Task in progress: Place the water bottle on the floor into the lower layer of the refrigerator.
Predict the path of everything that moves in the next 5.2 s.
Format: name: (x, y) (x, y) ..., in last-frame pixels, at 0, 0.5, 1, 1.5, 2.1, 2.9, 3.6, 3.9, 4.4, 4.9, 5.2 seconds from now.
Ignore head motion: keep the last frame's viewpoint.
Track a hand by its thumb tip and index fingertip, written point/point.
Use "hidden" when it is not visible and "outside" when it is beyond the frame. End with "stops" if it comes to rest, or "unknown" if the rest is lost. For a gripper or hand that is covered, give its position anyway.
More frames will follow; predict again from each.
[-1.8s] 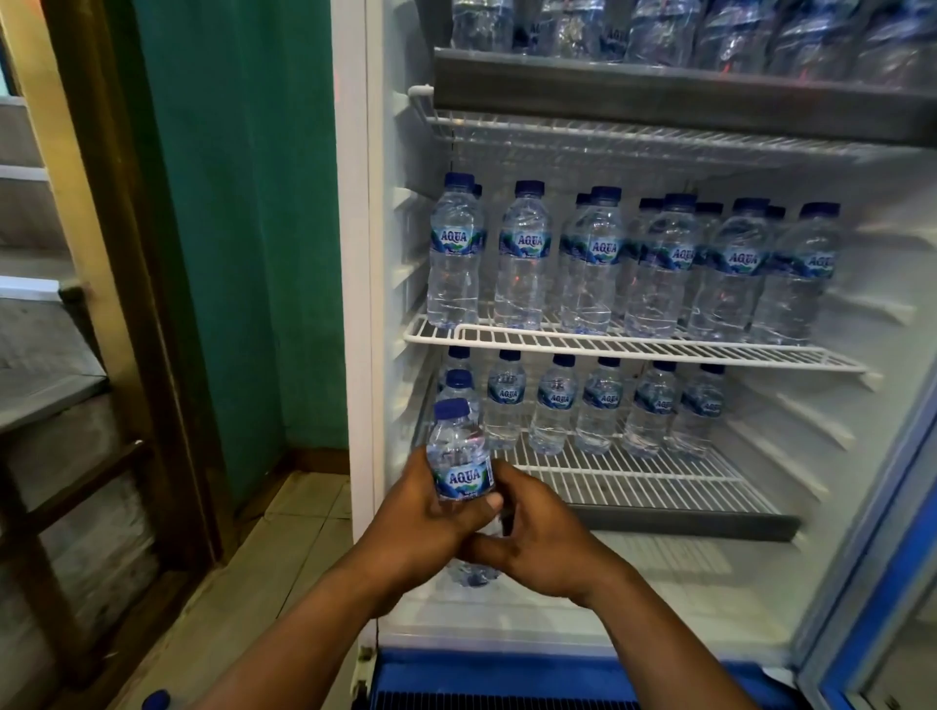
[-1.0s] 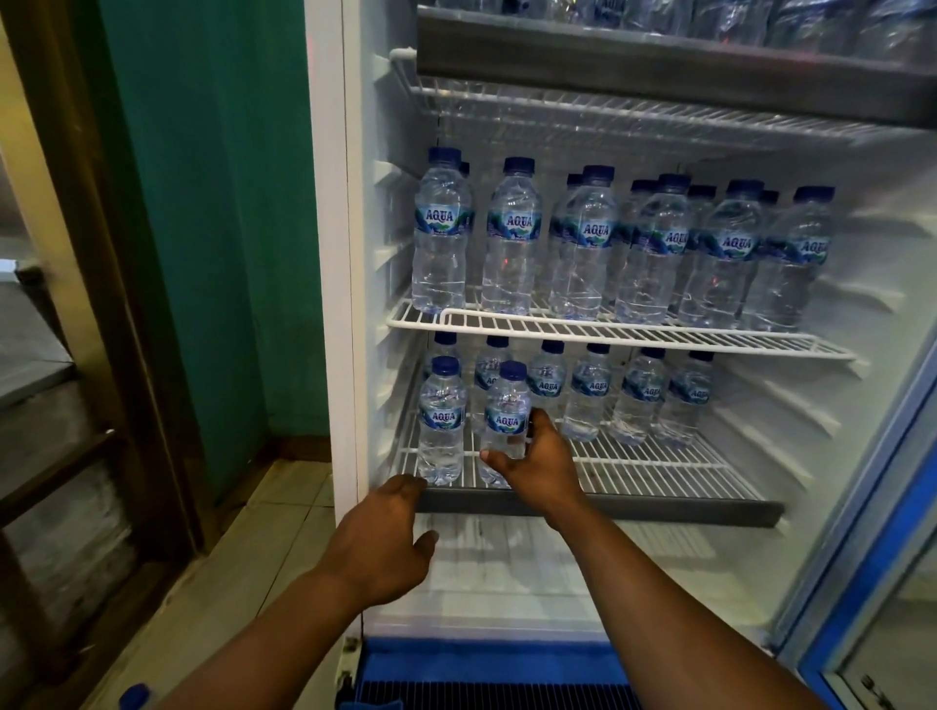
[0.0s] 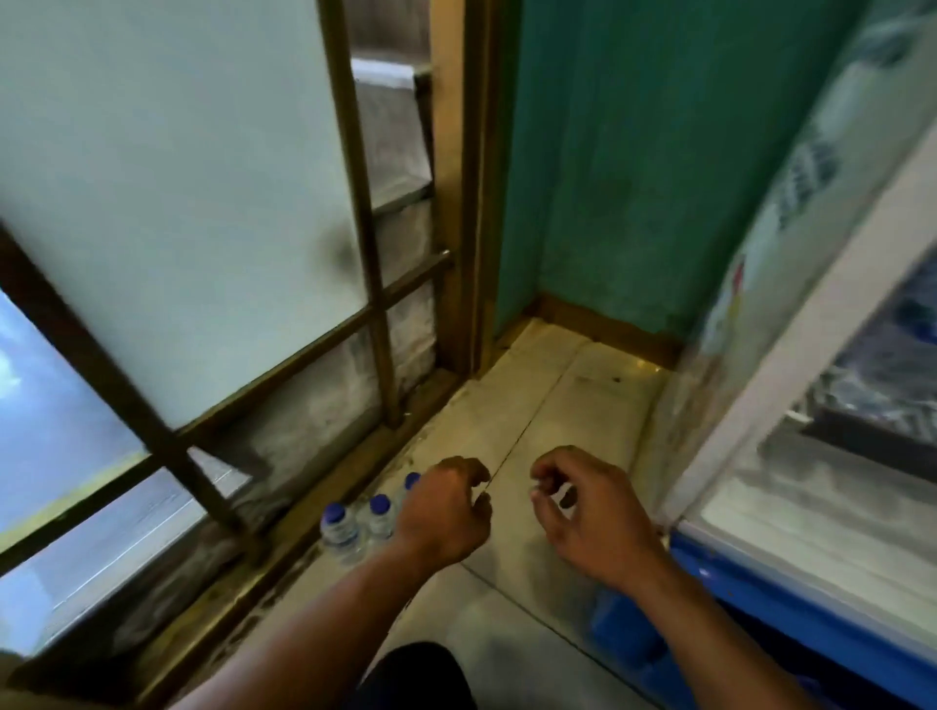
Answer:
small Aqua water bottle with blue cap: (410, 487) (440, 474) (475, 478) (934, 482) outside outside outside outside outside outside outside
small Aqua water bottle with blue cap: (381, 520) (416, 482) (440, 467) (691, 460) outside outside outside outside outside outside outside
left hand: (481, 494)/(483, 472) (422, 494)/(416, 454) (452, 478)/(453, 444) (695, 518)/(684, 407) outside outside outside outside outside outside outside
right hand: (530, 495)/(527, 485) (442, 493)/(440, 443) (469, 499)/(479, 456) (885, 466)/(880, 424) outside outside outside outside outside outside outside

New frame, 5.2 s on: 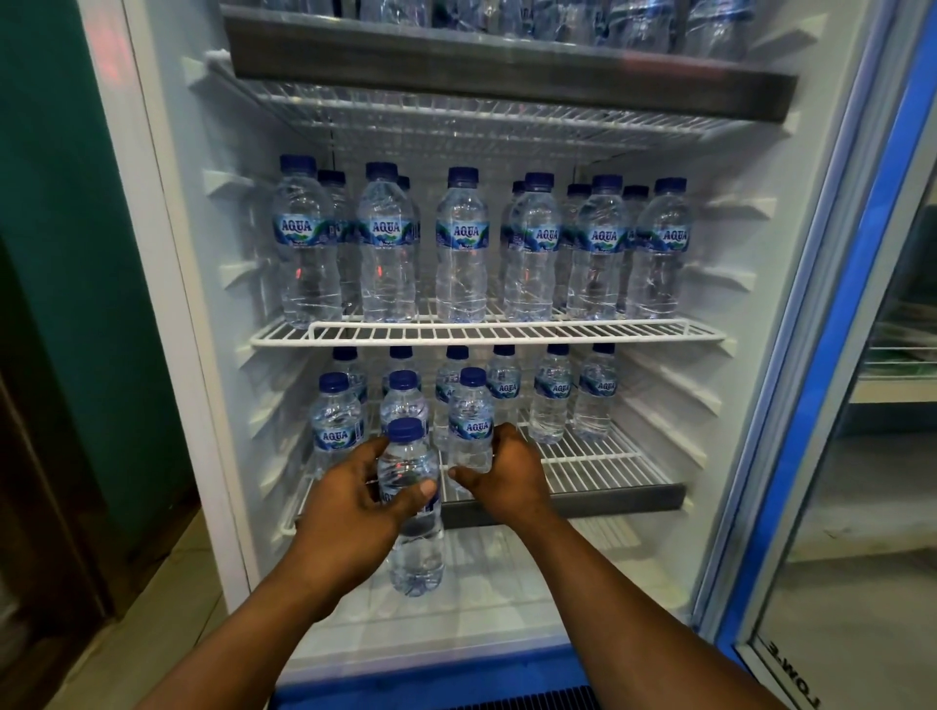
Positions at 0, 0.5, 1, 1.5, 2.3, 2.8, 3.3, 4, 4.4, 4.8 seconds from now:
small Aqua water bottle with blue cap: (411, 507) (501, 450) (523, 430) (524, 426) hidden hidden hidden (525, 427) stops
small Aqua water bottle with blue cap: hidden hidden hidden hidden hidden outside outside (43, 702) (479, 568) (645, 426)
small Aqua water bottle with blue cap: hidden hidden hidden hidden outside outside outside outside (330, 594) (487, 524)
left hand: (433, 483)/(416, 438) (520, 449)/(482, 398) (474, 520)/(464, 467) (462, 524)/(455, 474) outside outside outside (111, 661)/(87, 586) (388, 520)/(374, 465) (529, 512)/(481, 457)
right hand: (452, 469)/(482, 434) (469, 502)/(496, 436) (503, 462)/(527, 420) (506, 463)/(531, 426) outside outside outside (184, 637)/(205, 578) (496, 511)/(485, 508) (609, 439)/(647, 388)

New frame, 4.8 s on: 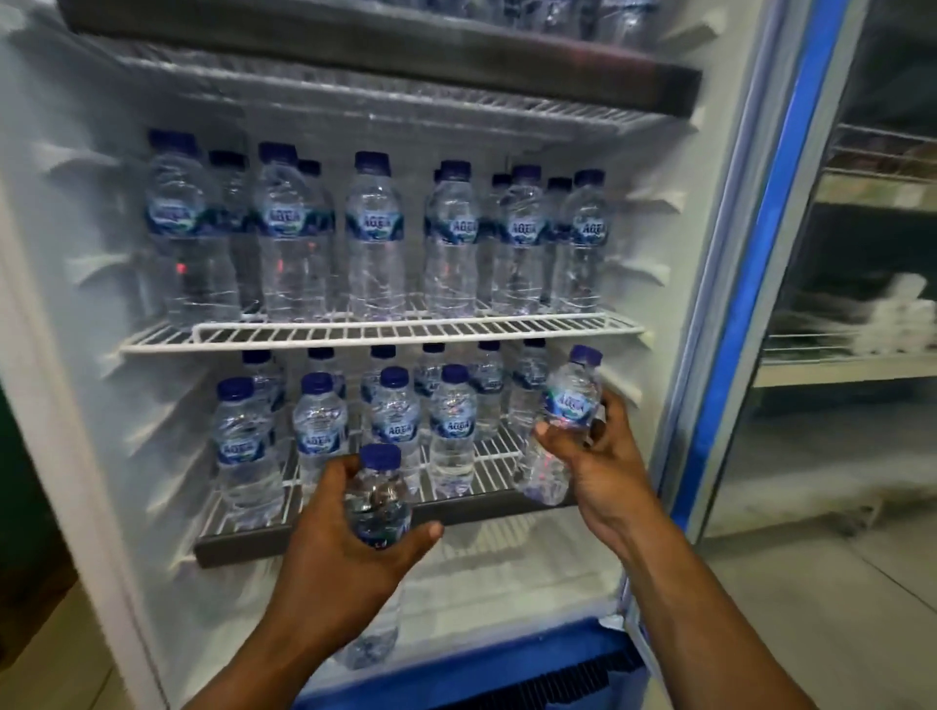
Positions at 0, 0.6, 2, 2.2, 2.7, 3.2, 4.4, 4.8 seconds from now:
small Aqua water bottle with blue cap: (561, 425) (512, 421) stops
small Aqua water bottle with blue cap: (373, 549) (389, 504) (521, 462) (583, 421) (560, 418) stops
left hand: (441, 522)/(390, 466) (428, 505)/(400, 452) (498, 484)/(469, 414) (449, 496)/(428, 434) (432, 529)/(425, 456) (447, 533)/(443, 476) (466, 421)/(460, 356) (462, 423)/(457, 356)
right hand: (532, 437)/(569, 383) (495, 441)/(514, 392) (504, 496)/(522, 440) (546, 439)/(582, 408) (534, 433)/(574, 418) (545, 447)/(585, 411) (545, 453)/(576, 417) (546, 454)/(572, 416)

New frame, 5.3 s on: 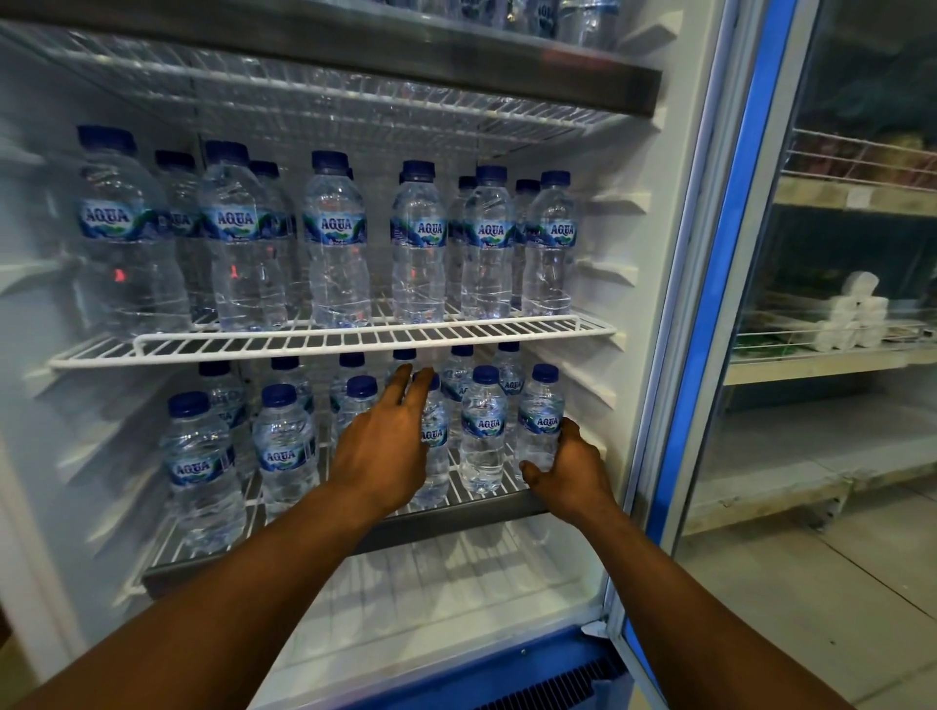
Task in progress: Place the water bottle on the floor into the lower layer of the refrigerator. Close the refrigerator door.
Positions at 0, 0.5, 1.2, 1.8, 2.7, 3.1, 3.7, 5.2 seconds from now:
blue-framed glass refrigerator door: (813, 366) (813, 366) (813, 366) (813, 366) (813, 366) (813, 366) outside (565, 96)
left hand: (414, 443)/(426, 360) (418, 437)/(417, 361) (404, 461)/(403, 396) (295, 423)/(304, 307) unknown
right hand: (520, 466)/(546, 423) (529, 466)/(564, 421) (544, 468)/(565, 434) (555, 493)/(568, 424) unknown

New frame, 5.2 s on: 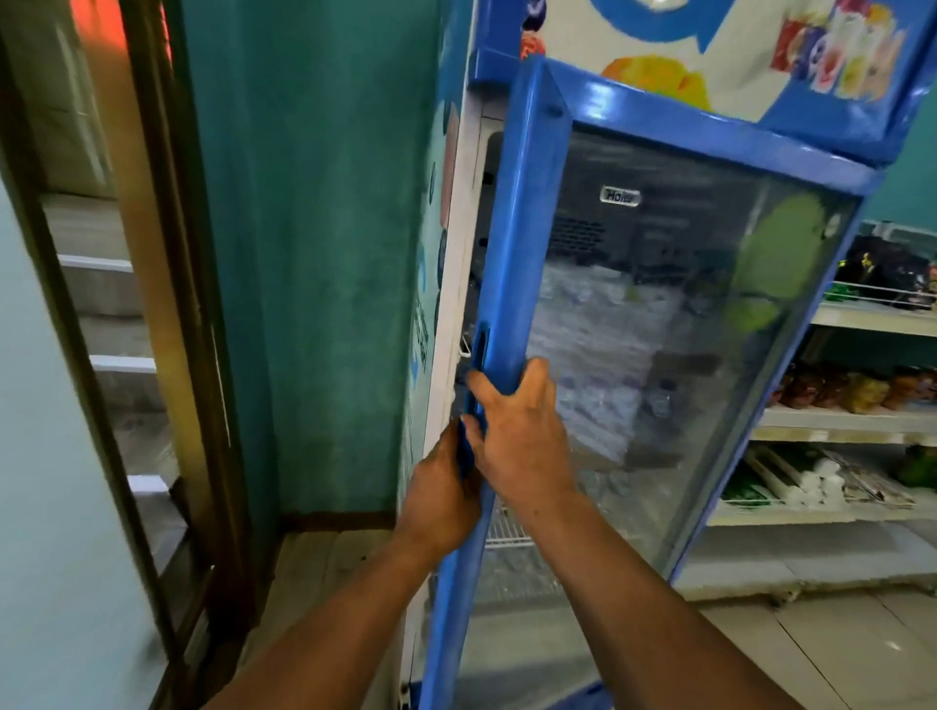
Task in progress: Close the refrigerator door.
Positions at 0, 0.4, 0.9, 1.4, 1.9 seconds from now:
blue-framed glass refrigerator door: (637, 403) (601, 365) (602, 359) (598, 351) (596, 354)
left hand: (478, 466)/(472, 422) (468, 441)/(448, 397) (469, 434)/(417, 384) (468, 422)/(434, 371) (462, 421)/(429, 377)
right hand: (467, 414)/(473, 375) (443, 386)/(448, 340) (460, 388)/(452, 348) (454, 378)/(449, 341) (440, 361)/(432, 331)

